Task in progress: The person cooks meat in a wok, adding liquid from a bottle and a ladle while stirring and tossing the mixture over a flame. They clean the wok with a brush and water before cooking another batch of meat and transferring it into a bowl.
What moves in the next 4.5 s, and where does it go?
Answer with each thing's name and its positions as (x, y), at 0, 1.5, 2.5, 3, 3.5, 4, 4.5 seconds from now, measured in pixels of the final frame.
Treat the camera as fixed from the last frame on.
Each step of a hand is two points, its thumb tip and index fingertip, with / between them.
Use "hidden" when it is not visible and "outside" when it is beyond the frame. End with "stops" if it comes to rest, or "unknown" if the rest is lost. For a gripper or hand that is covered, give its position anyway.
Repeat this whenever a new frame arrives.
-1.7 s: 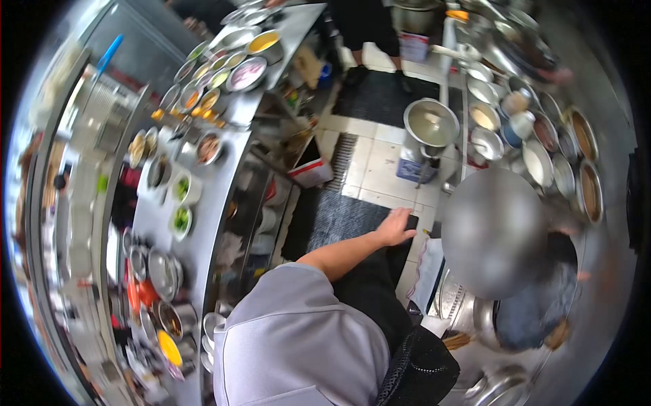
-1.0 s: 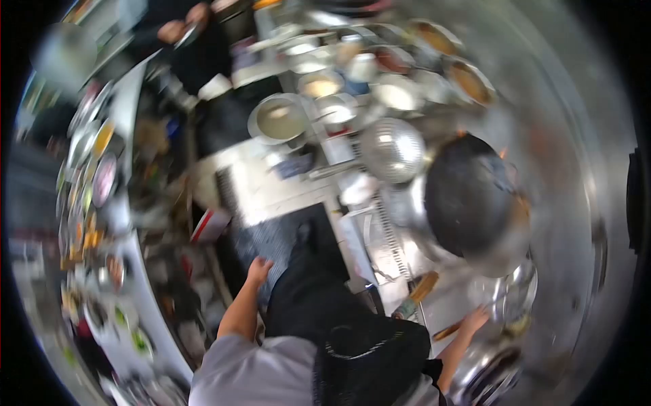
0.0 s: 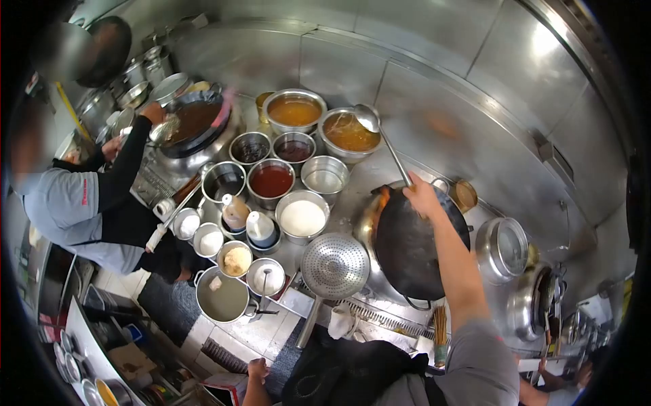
long steel ladle with wooden handle: (388, 147) (435, 281) (483, 295) (441, 251) (317, 174) (318, 177) (455, 260)
small steel bowl: hidden outside (498, 248) (280, 330) outside hidden hidden
left hand: (262, 357)/(265, 361) outside (438, 237)/(446, 236) (267, 341)/(252, 337) outside outside (285, 351)/(277, 344)
right hand: (408, 185)/(410, 169) (441, 309)/(437, 299) (504, 333)/(503, 318) (446, 296)/(448, 276) (323, 197)/(325, 198) (324, 198)/(326, 201) (465, 301)/(464, 285)

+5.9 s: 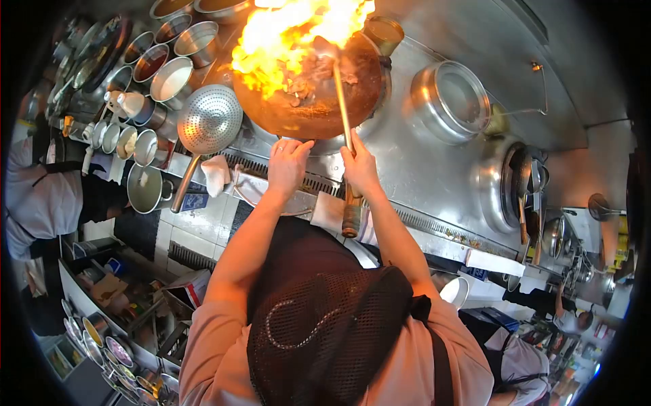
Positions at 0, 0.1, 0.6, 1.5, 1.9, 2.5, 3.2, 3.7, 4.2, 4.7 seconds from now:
long steel ladle with wooden handle: (342, 105) (337, 100) (373, 117) (144, 210) (144, 212) (139, 218) (180, 197) (362, 133) (207, 55) (113, 87)
left hand: (307, 149)/(310, 140) (306, 149)/(309, 140) (299, 154)/(306, 142) (158, 291)/(153, 286) (166, 312)/(163, 308) (169, 315)/(166, 310) (189, 248)/(187, 239) (283, 184)/(283, 162) (137, 135)/(120, 128) (145, 110)/(123, 102)
right hand: (348, 146)/(359, 128) (349, 147)/(357, 130) (410, 167)/(406, 143) (168, 233)/(166, 217) (156, 226)/(159, 217) (154, 232)/(158, 222) (230, 226)/(227, 213) (396, 203)/(398, 174) (247, 121)/(248, 93) (125, 96)/(131, 83)

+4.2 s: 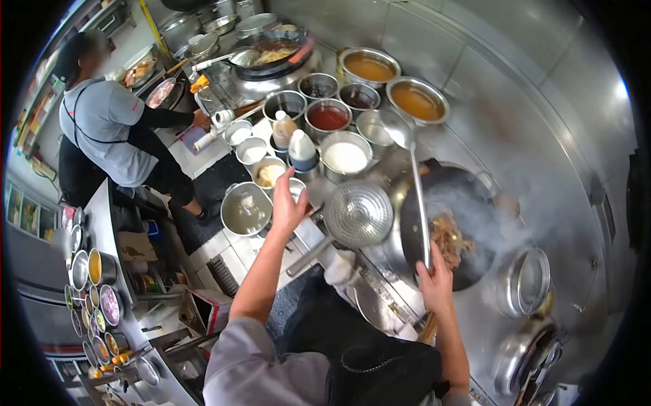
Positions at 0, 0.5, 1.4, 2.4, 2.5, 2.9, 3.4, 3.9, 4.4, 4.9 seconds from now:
long steel ladle with wooden handle: (417, 183) (299, 117) (310, 109) (477, 310) (477, 308) (480, 292) (403, 139) (328, 98) (324, 96) (331, 98)
sauce squeeze bottle with white cap: (302, 149) (304, 150) (289, 156) (421, 242) (426, 244) (404, 222) (302, 139) (299, 153) stops
left hand: (306, 190)/(293, 169) (310, 162)/(291, 133) (303, 166)/(276, 136) (446, 261)/(429, 238) (451, 262)/(433, 238) (420, 234)/(414, 196) (316, 147)/(290, 120) (290, 144)/(270, 130) (283, 141)/(264, 126) (295, 139)/(273, 120)
right hand: (421, 263)/(431, 241) (313, 142)/(319, 130) (324, 141)/(331, 130) (454, 363)/(470, 348) (455, 366)/(467, 349) (462, 350)/(476, 335) (402, 197)/(411, 182) (331, 121)/(341, 114) (326, 116)/(336, 113) (342, 119)/(341, 116)

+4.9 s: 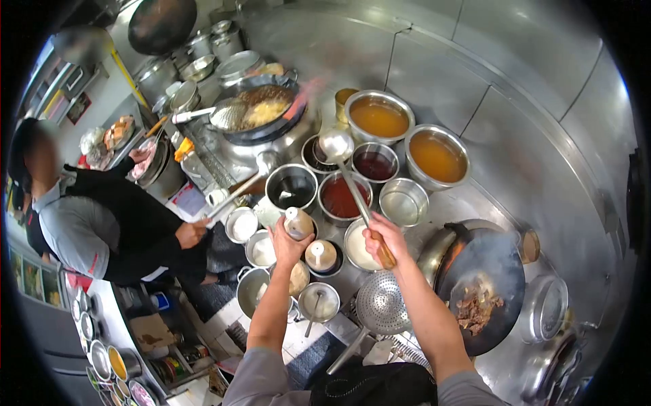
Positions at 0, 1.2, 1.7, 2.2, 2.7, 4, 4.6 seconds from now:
long steel ladle with wooden handle: (354, 190) (495, 361) (496, 365) (502, 341) (494, 329) (500, 330) (516, 365)
dark sauce squeeze bottle with stained top: (297, 224) (473, 329) (471, 323) (434, 313) (283, 222) (298, 228) (298, 228)
left hand: (312, 234)/(282, 212) (481, 340)/(470, 322) (477, 334)/(467, 311) (439, 335)/(434, 284) (304, 219)/(260, 204) (467, 361)/(461, 360) (485, 376)/(504, 356)
right hand: (373, 221)/(368, 211) outside/(490, 392) outside/(489, 392) (486, 388)/(497, 371) (479, 376)/(490, 362) (487, 365)/(494, 352) (507, 400)/(502, 396)

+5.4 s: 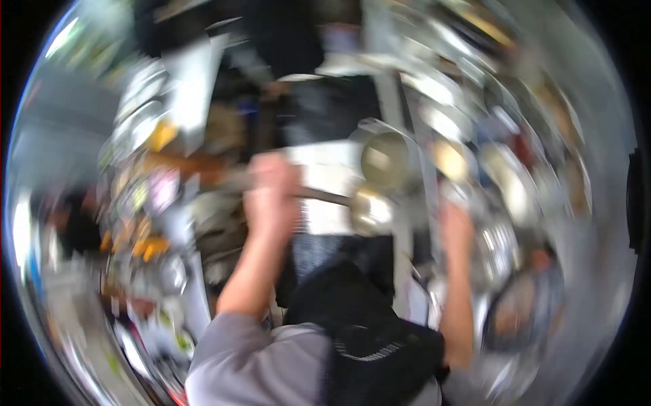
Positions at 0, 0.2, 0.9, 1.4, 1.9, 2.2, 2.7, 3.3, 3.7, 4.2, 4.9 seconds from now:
long steel ladle with wooden handle: (305, 193) (283, 180) (249, 288) (251, 271) (250, 274) (256, 280) (249, 282) (202, 300) (211, 306) outside outside
white cloth: (446, 282) (446, 282) (446, 282) (446, 282) (446, 282) (446, 282) (446, 282) hidden hidden hidden (458, 306)
left hand: (274, 158)/(287, 178) (273, 147)/(286, 161) (219, 269)/(235, 274) (227, 250)/(241, 259) (222, 252)/(236, 265) (229, 261)/(241, 272) (215, 262)/(231, 273) (173, 281)/(189, 289) (179, 296)/(191, 300) (446, 389)/(458, 402) (467, 341)/(474, 331)
right hand: (442, 212)/(446, 204) (471, 204)/(473, 196) (477, 190)/(476, 183) (472, 243)/(468, 236) (420, 270)/(417, 266) (415, 272)/(411, 268) (411, 277)/(407, 273) (392, 284)/(389, 284) (267, 364)/(266, 352) outside (478, 405)/(477, 405)

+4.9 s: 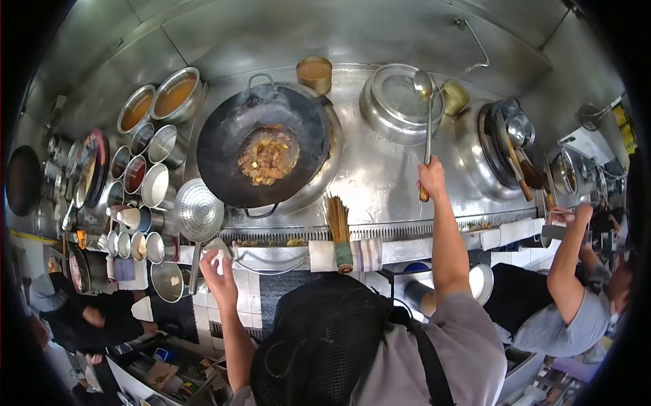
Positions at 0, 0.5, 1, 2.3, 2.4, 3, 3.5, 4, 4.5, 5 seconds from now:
long steel ladle with wooden handle: (428, 132) (426, 140) (389, 137) (411, 113) (421, 111) (400, 124) (322, 149) (284, 161) (352, 155) (287, 158)
white cloth: (217, 256) (214, 254) (214, 254) (214, 254) (215, 254) (221, 253) (236, 248) (257, 219) stops
left hand: (225, 257)/(215, 250) (271, 170)/(265, 164) (282, 142)/(280, 130) (240, 167)/(240, 161) (210, 204)/(207, 197) (228, 253)/(211, 249) (217, 241)/(232, 232) (251, 201)/(255, 205) (255, 203)/(257, 204) (260, 203)/(262, 201)
right hand: (420, 162)/(423, 163) (450, 167)/(435, 163) (407, 189)/(402, 176) (421, 159)/(425, 141) (429, 153)/(432, 137) (436, 143)/(415, 141) (337, 184)/(340, 164) (344, 182)/(324, 164) (424, 177)/(402, 158) (339, 194)/(329, 174)

